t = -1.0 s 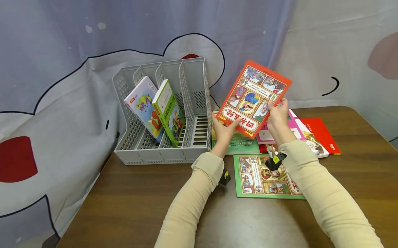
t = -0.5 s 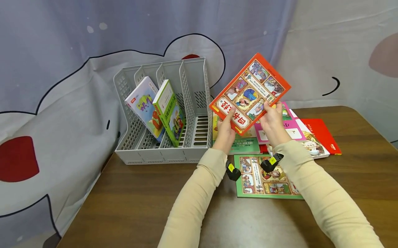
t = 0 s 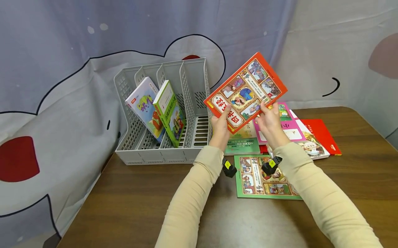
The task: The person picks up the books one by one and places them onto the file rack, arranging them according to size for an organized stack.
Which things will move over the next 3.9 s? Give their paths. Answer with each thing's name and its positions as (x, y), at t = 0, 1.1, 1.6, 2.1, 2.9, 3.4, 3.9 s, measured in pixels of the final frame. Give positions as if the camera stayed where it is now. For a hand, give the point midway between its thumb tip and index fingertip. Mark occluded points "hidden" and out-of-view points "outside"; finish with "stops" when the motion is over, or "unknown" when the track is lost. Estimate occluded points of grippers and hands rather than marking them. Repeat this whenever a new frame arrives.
red illustrated book (四书五经): (246, 94) (234, 114) (236, 123) (233, 118) (233, 108) (230, 112) (227, 115)
left hand: (225, 105) (217, 107) (226, 113) (223, 109) (201, 86) (209, 95) (212, 99)
right hand: (261, 99) (250, 84) (232, 105) (237, 110) (245, 100) (242, 103) (239, 106)

